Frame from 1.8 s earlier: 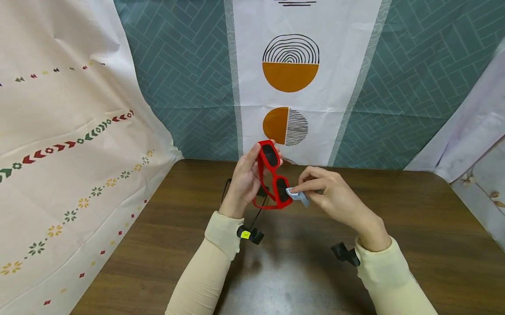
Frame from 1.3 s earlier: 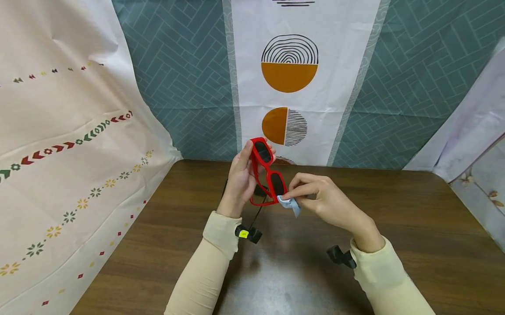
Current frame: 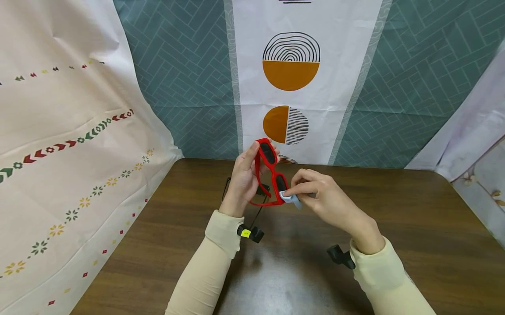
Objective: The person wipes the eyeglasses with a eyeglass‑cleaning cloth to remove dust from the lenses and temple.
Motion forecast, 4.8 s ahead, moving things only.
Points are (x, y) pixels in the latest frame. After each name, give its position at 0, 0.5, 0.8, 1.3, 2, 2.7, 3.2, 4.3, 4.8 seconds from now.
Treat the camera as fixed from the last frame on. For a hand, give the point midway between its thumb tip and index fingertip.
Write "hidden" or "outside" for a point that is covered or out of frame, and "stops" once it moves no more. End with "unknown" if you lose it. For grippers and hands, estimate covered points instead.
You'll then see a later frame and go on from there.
red-framed sunglasses: (272, 171) (275, 174) (276, 175) (272, 171) (274, 174) (271, 171) (275, 174) (278, 158) (280, 152)
light blue cleaning cloth: (291, 199) (288, 189) (290, 186) (295, 193) (288, 189) (294, 193) (291, 189) (314, 170) (316, 163)
left hand: (263, 143) (265, 145) (268, 145) (262, 143) (265, 143) (261, 142) (267, 145) (250, 142) (249, 143)
right hand: (289, 197) (288, 187) (290, 183) (293, 189) (288, 186) (292, 191) (290, 187) (317, 164) (321, 160)

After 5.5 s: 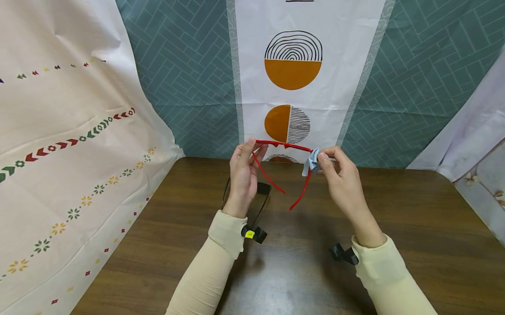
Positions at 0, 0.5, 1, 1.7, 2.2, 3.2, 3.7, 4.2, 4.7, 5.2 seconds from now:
red-framed sunglasses: (282, 151) (291, 151) (310, 159) (300, 186) (298, 182) (298, 180) (288, 171) (278, 161) (279, 161) (290, 174)
light blue cleaning cloth: (312, 161) (315, 164) (338, 160) (326, 168) (324, 166) (328, 163) (327, 163) (334, 161) (336, 161) (323, 162)
left hand: (251, 142) (260, 144) (278, 153) (299, 186) (297, 184) (298, 180) (288, 171) (276, 160) (277, 163) (291, 176)
right hand: (316, 157) (322, 159) (344, 156) (323, 165) (323, 167) (326, 162) (326, 164) (329, 160) (329, 161) (321, 162)

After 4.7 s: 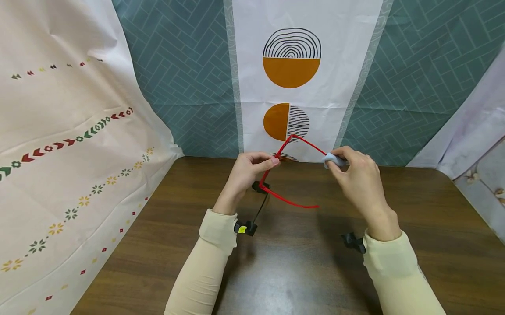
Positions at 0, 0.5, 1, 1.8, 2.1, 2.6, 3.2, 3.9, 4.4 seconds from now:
red-framed sunglasses: (278, 160) (289, 173) (284, 169) (278, 161) (273, 158) (265, 152) (276, 156) (280, 157) (268, 150)
light blue cleaning cloth: (335, 159) (322, 161) (322, 162) (336, 158) (339, 157) (346, 156) (297, 183) (279, 191) (290, 185)
left hand: (276, 162) (289, 175) (282, 170) (277, 163) (273, 158) (266, 151) (275, 157) (279, 158) (267, 151)
right hand: (328, 160) (320, 161) (321, 162) (330, 157) (333, 158) (339, 158) (290, 186) (276, 193) (287, 187)

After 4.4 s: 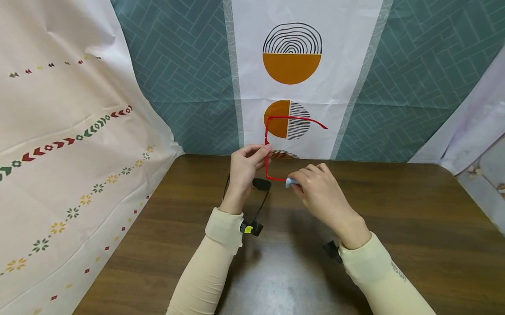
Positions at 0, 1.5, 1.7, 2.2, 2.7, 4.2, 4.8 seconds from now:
red-framed sunglasses: (268, 147) (270, 148) (273, 149) (261, 144) stops
light blue cleaning cloth: (291, 182) (286, 182) (282, 183) (300, 176) (317, 171) (335, 169) (339, 169)
left hand: (268, 148) (270, 148) (273, 149) (261, 145) stops
right hand: (288, 184) (283, 182) (277, 183) (294, 178) (310, 174) (330, 167) (333, 166)

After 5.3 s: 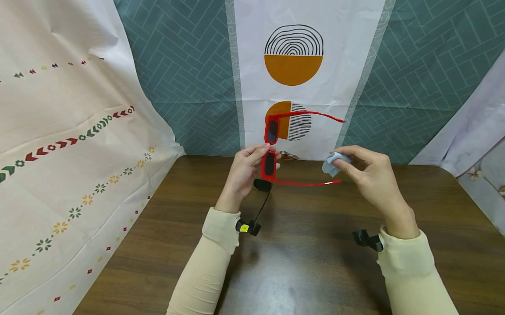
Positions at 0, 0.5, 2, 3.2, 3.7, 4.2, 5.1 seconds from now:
red-framed sunglasses: (271, 148) (280, 152) (302, 169) stops
light blue cleaning cloth: (334, 164) (320, 168) (316, 164) (308, 156) (308, 164) (314, 153) (311, 155)
left hand: (270, 148) (279, 153) (301, 171) stops
right hand: (330, 159) (318, 162) (317, 156) (308, 159) (309, 166) (316, 154) (313, 156)

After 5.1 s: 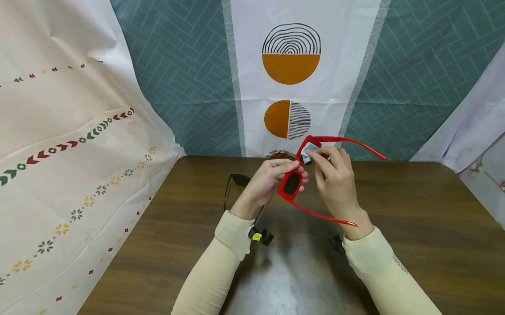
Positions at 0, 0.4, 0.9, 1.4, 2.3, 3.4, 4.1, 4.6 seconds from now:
red-framed sunglasses: (300, 166) (299, 167) (296, 165) (297, 165) (290, 159) stops
light blue cleaning cloth: (309, 153) (315, 152) (307, 163) (314, 151) (309, 167) (287, 177) (291, 170) (292, 169)
left hand: (298, 168) (297, 169) (295, 166) (296, 166) (289, 159) stops
right hand: (311, 155) (315, 154) (307, 163) (317, 153) (308, 164) (289, 179) (292, 173) (292, 171)

